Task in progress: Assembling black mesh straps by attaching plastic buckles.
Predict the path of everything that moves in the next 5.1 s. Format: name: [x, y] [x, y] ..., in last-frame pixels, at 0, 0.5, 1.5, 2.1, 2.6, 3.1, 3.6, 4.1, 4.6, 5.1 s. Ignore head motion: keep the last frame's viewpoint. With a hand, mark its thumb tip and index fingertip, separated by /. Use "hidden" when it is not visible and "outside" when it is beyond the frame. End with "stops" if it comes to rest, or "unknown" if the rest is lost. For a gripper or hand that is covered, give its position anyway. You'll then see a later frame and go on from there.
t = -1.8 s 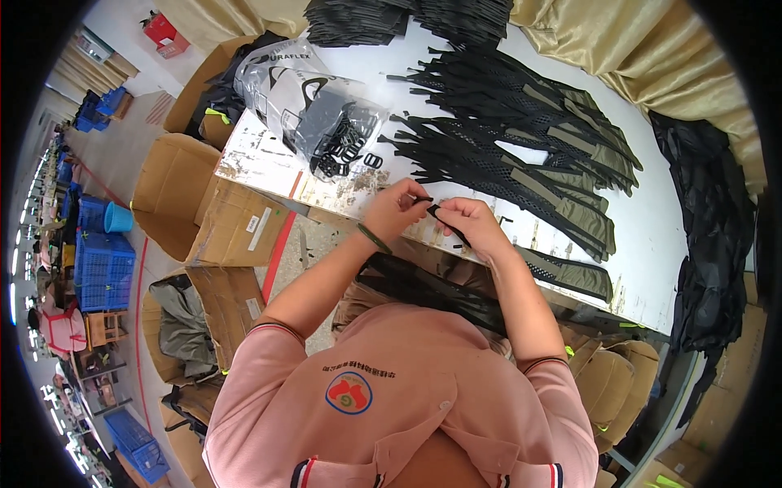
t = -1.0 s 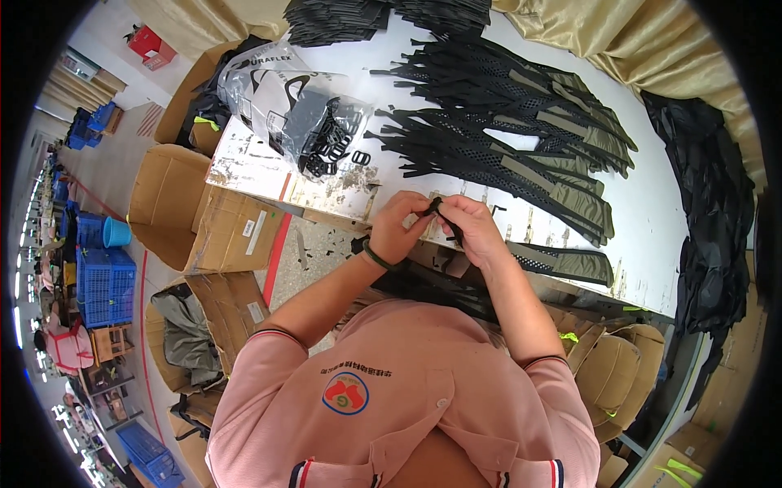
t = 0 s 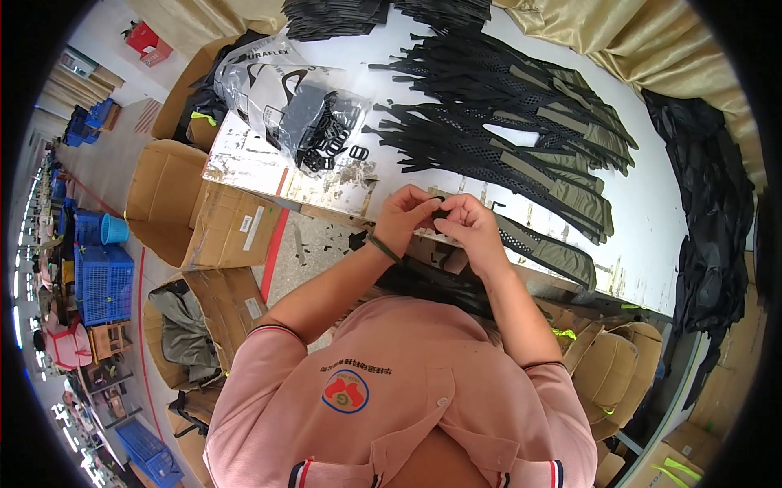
black and olive mesh strap: [523, 242] [522, 242] [448, 281] [448, 281] hidden hidden hidden hidden hidden hidden
black and olive mesh strap: hidden hidden [492, 189] [525, 230] [516, 237] [524, 243] [529, 252] [529, 253] [530, 252] [524, 248]
black plastic buckle: [358, 152] [358, 152] [358, 152] [358, 152] [361, 155] [410, 192] [426, 202] stops
left hand: [433, 202]/[432, 203] [443, 229]/[442, 216] [417, 183]/[428, 191] [414, 200]/[412, 194] [365, 162]/[360, 148] [402, 184]/[410, 188] [420, 191]/[428, 197] [415, 193]/[422, 197] [423, 197]/[426, 201] [426, 195]/[431, 201]
right hand: [439, 224]/[442, 212] [447, 215]/[456, 210] [513, 206]/[507, 199] [469, 213]/[474, 190] [423, 207]/[419, 202] [435, 203]/[428, 201] [437, 211]/[431, 209] [439, 215]/[435, 211] [443, 218]/[439, 215] [443, 211]/[441, 206]

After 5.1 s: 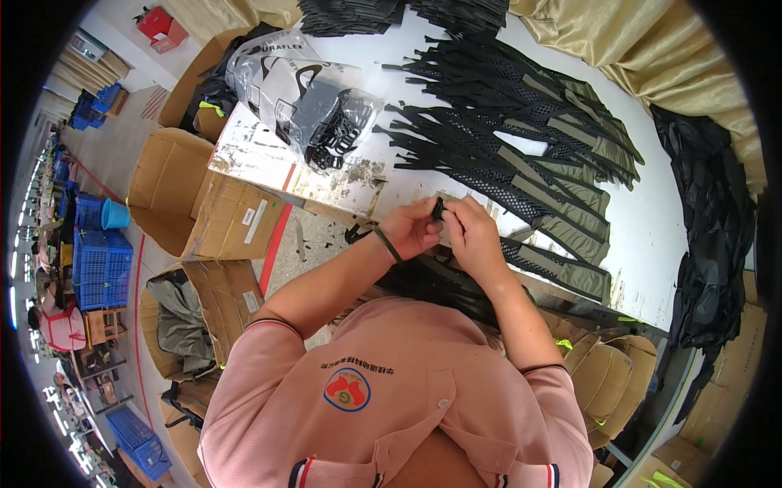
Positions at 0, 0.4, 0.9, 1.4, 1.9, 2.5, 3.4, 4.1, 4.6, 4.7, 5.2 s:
black and olive mesh strap: [529, 257] [534, 262] [536, 264] [534, 261] [532, 257] [533, 261] [446, 284] hidden hidden hidden hidden
black and olive mesh strap: hidden hidden hidden hidden hidden hidden hidden [509, 238] [524, 247] stops
black plastic buckle: [437, 209] [439, 213] [442, 213] [446, 207] [451, 217] [461, 217] hidden hidden hidden hidden hidden
left hand: [434, 199]/[439, 205] [433, 203]/[438, 209] [434, 204]/[440, 211] [439, 202]/[441, 208] [445, 208]/[441, 206] [456, 240]/[456, 222] [366, 251]/[356, 248] [424, 209]/[426, 202] [390, 189]/[386, 178] [354, 168]/[352, 153] [355, 172]/[344, 165]
right hand: [451, 216]/[449, 211] [451, 224]/[448, 217] [452, 225]/[450, 220] [453, 225]/[450, 218] [449, 226]/[462, 215] [464, 219]/[475, 215] [476, 294]/[476, 285] [498, 238]/[499, 231] [434, 218]/[431, 207] [434, 218]/[431, 211] [433, 208]/[430, 205]

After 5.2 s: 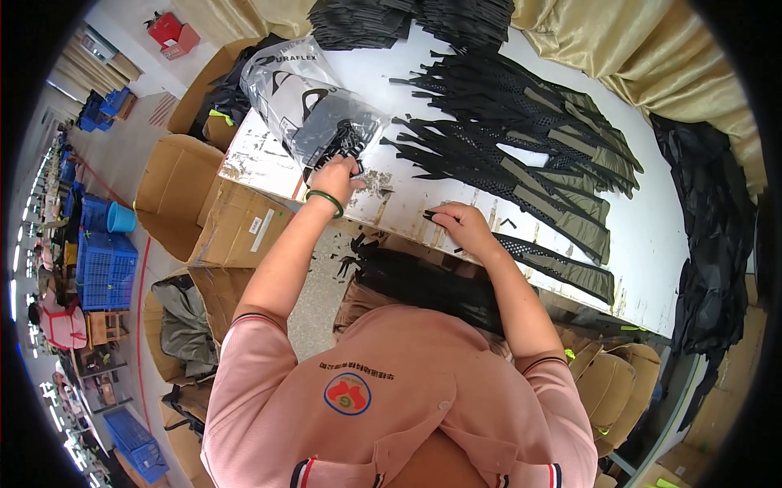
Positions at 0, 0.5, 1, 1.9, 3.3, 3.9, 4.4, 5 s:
black and olive mesh strap: [528, 253] [531, 256] [541, 270] [530, 258] [543, 277] [546, 278] [508, 267] [471, 272]
black plastic buckle: hidden [369, 176] [443, 230] [443, 220] [473, 225] [477, 230] hidden hidden
left hand: [361, 184]/[351, 176] [371, 181]/[369, 174] [436, 229]/[440, 222] [437, 220]/[451, 211] [472, 219]/[468, 219] [478, 246]/[470, 232] [478, 248]/[477, 237] [453, 241]/[447, 228]
right hand: [437, 219]/[435, 216] [441, 216]/[441, 217] [455, 233]/[451, 237] [453, 224]/[452, 216] [475, 233]/[486, 225] [482, 230]/[497, 227] [491, 221]/[483, 223] [475, 248]/[471, 247]

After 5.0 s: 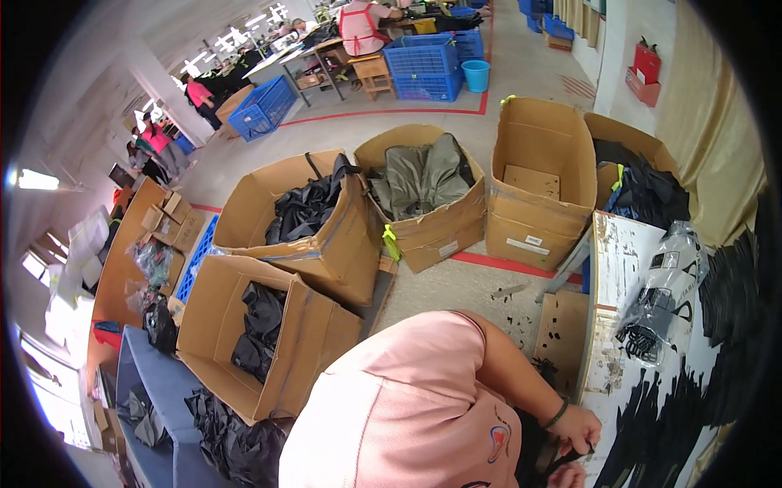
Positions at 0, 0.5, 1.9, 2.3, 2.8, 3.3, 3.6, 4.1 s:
black and olive mesh strap: [550, 473] [539, 427] hidden hidden hidden hidden hidden hidden
black and olive mesh strap: hidden hidden hidden [580, 442] [570, 453] [572, 459] [569, 470] [562, 473]
left hand: [579, 456]/[586, 446] [544, 400]/[541, 390] [553, 427]/[552, 424] [571, 448]/[555, 454] [588, 427]/[583, 431] [586, 427]/[586, 421] [581, 435]/[582, 427] [585, 439]/[587, 431]
right hand: [571, 472]/[569, 468] [557, 479]/[557, 477] outside [575, 484]/outside [567, 487]/outside outside [573, 487]/[583, 486] [589, 442]/[593, 431]

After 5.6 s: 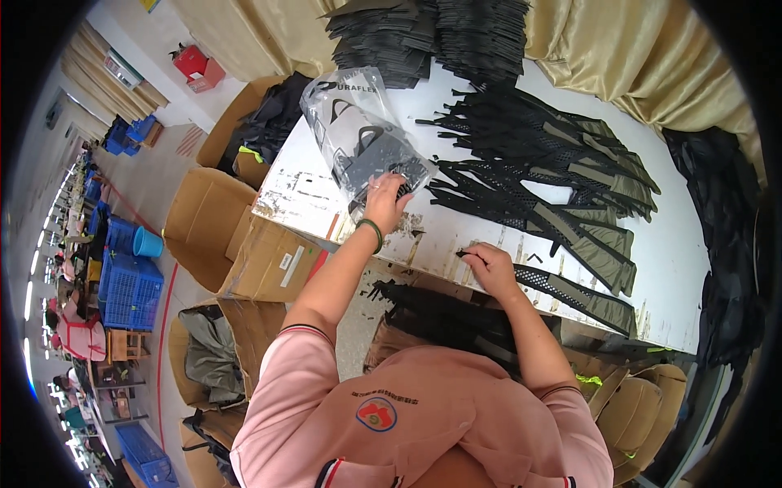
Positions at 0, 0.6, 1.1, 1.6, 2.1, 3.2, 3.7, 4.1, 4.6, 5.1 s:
black and olive mesh strap: [553, 287] [557, 289] [560, 293] [573, 315] [561, 315] [558, 322] [572, 327] stops
black plastic buckle: hidden hidden hidden [449, 241] [462, 264] [478, 246] [487, 252] stops
left hand: [411, 198]/[405, 184] [406, 221]/[395, 196] [408, 224]/[399, 213] [449, 246]/[449, 239] [454, 266]/[459, 255] [471, 260]/[474, 249] [475, 262]/[480, 254] stops
right hand: [469, 259]/[470, 255] [469, 259]/[470, 255] [476, 256]/[475, 252] [476, 259]/[474, 259] [467, 271]/[463, 273] [484, 246]/[482, 253] [494, 255]/[487, 257] stops

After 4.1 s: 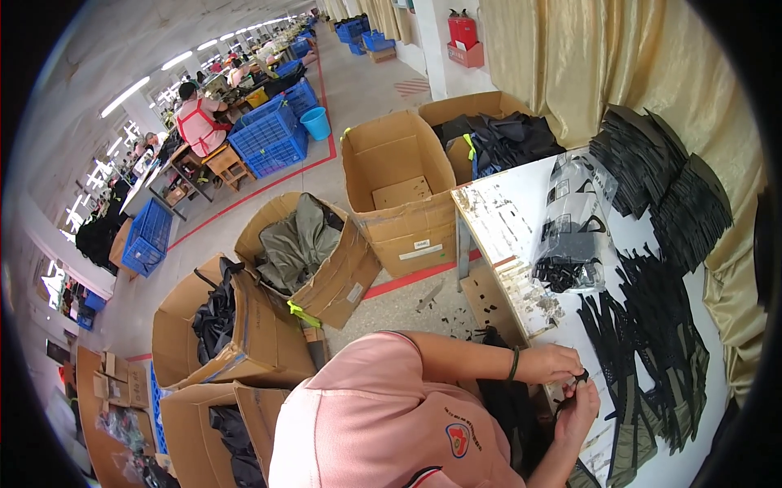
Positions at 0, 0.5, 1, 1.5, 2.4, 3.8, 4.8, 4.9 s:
black and olive mesh strap: [579, 472] [580, 473] [580, 475] [579, 478] [580, 459] [547, 446] [539, 457] [539, 457]
black plastic buckle: [582, 376] [585, 378] [584, 375] [581, 373] [573, 375] [567, 388] [551, 407] [551, 407]
left hand: [570, 379]/[579, 376] [572, 377]/[583, 376] [569, 378]/[579, 374] [569, 374]/[579, 371] [578, 366]/[575, 369] [563, 401]/[570, 394] [545, 413]/[551, 411] [544, 415]/[551, 412]
right hand: [584, 381]/[581, 379] [586, 382]/[582, 380] [586, 379]/[580, 380] [581, 382]/[592, 374] [574, 388]/[576, 383] [582, 390]/[578, 388] [559, 412]/[555, 409] [558, 412]/[554, 409]

